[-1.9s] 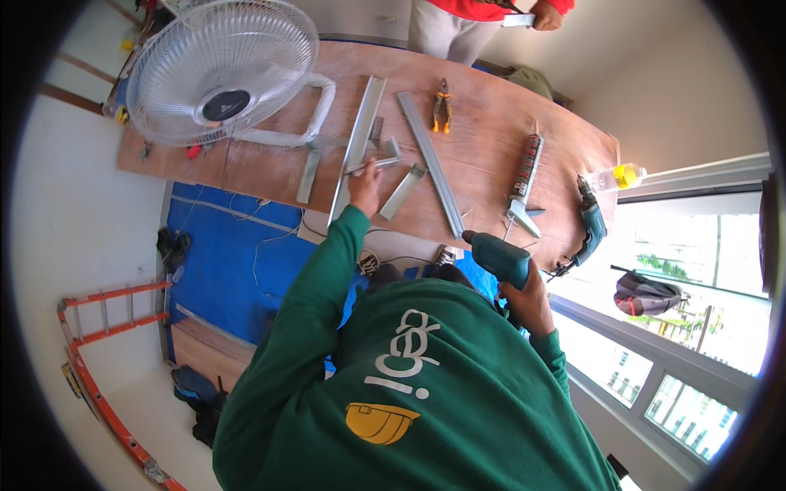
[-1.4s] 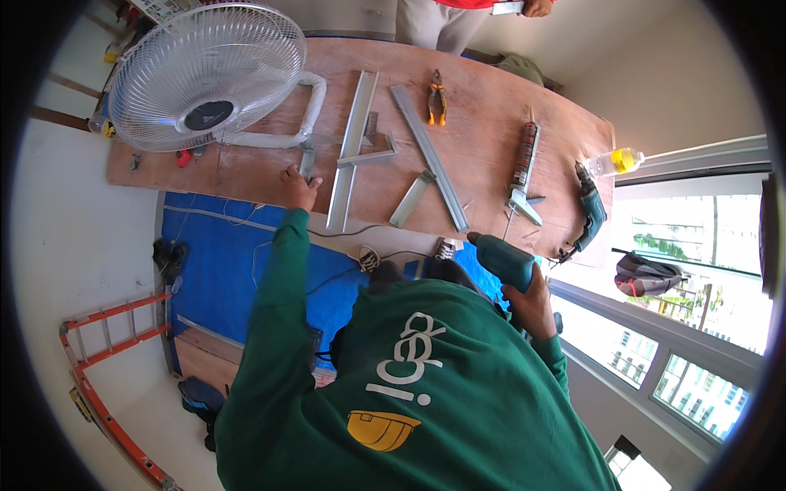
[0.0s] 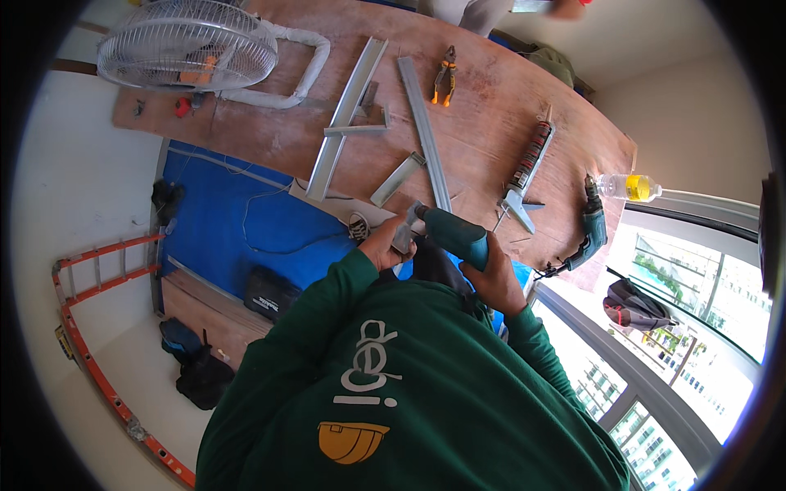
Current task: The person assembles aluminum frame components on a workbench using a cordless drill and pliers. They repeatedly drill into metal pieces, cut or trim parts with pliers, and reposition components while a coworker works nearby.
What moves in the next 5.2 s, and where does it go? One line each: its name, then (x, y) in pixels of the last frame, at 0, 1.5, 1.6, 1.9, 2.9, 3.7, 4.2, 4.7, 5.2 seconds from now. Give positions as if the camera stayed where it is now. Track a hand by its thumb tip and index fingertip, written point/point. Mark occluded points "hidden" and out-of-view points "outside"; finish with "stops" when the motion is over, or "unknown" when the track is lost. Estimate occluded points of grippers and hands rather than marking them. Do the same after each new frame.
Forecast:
teal corded drill: (461, 238) (450, 221) (449, 221) (447, 214) (432, 212) (435, 226) stops
L-shaped aluminum piece: (407, 231) (403, 198) (403, 198) (405, 195) (409, 201) stops
left hand: (408, 216)/(415, 224) (399, 208)/(405, 183) (399, 207)/(405, 184) (400, 202)/(407, 186) (402, 207)/(411, 193) stops
right hand: (465, 265)/(477, 232) (460, 246)/(468, 216) (461, 246)/(467, 216) (460, 240)/(466, 210) (452, 234)/(453, 209) (453, 252)/(455, 220) stops

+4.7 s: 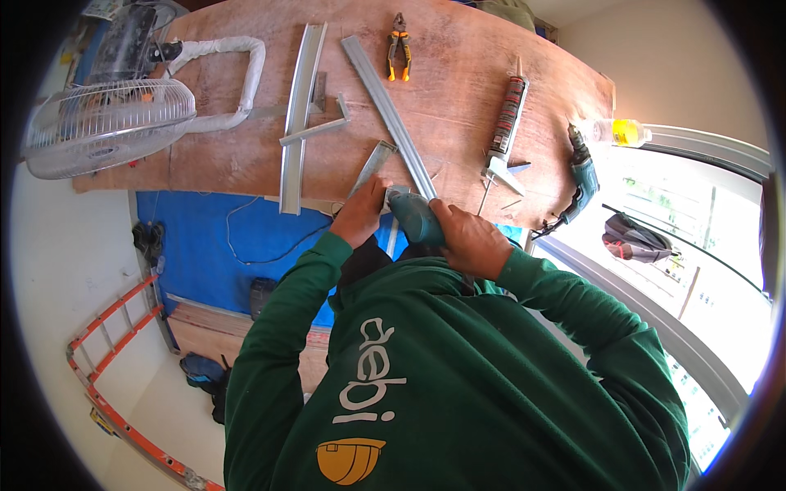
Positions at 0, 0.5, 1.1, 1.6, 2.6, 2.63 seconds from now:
teal corded drill: (416, 218) (416, 217) (424, 211) (431, 207) (478, 114) (479, 113)
L-shaped aluminum piece: (389, 196) (389, 197) (389, 198) (389, 193) (253, 148) (254, 144)
left hand: (374, 205)/(392, 186) (375, 204)/(391, 186) (378, 203)/(392, 184) (385, 199)/(392, 180) (245, 154)/(255, 149) (249, 151)/(259, 148)
right hand: (442, 244)/(436, 208) (442, 241)/(437, 208) (445, 238)/(443, 200) (446, 230)/(452, 195) (474, 124)/(468, 119) (474, 123)/(469, 118)

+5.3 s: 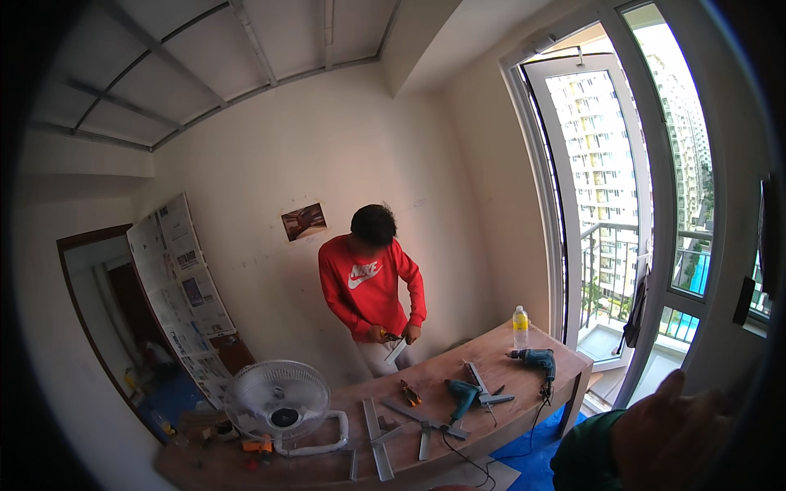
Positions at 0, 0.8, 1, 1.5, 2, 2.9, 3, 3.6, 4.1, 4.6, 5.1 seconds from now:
left hand: (458, 464)/(459, 463) (470, 464)/(470, 463) (475, 465)/(475, 464) outside outside unknown

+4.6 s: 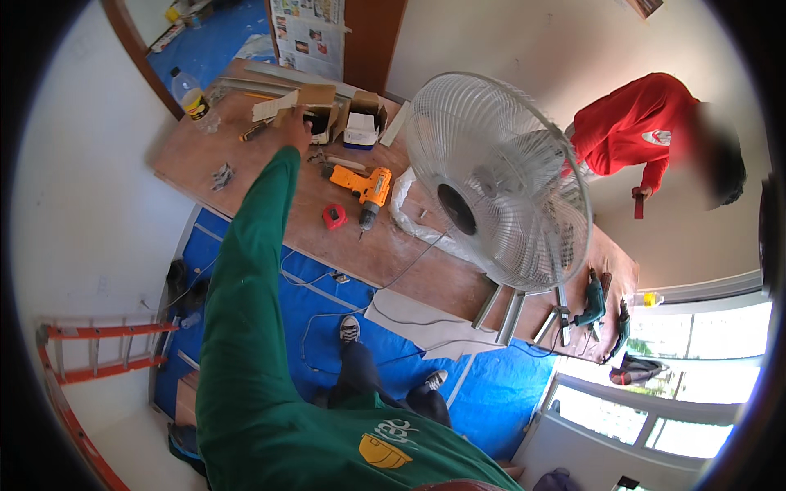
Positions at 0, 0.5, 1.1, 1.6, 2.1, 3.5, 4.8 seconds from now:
red tape measure: (334, 216) (334, 216) (334, 216) (329, 206) (416, 380) (460, 361) (412, 368)
red and white marker pen: hidden hidden (407, 344) (490, 386) (495, 409) (508, 414) (550, 453)
left hand: (307, 124)/(304, 108) (305, 108)/(308, 103) (384, 346)/(383, 334) (329, 214)/(334, 197) (426, 361)/(421, 372) (454, 365)/(448, 364) (413, 371)/(407, 367)
right hand: (467, 423)/(463, 427) (450, 448)/(445, 452) (409, 339)/(397, 336) (506, 388)/(492, 383) (487, 408)/(481, 407) (491, 421)/(481, 411) (551, 447)/(542, 443)

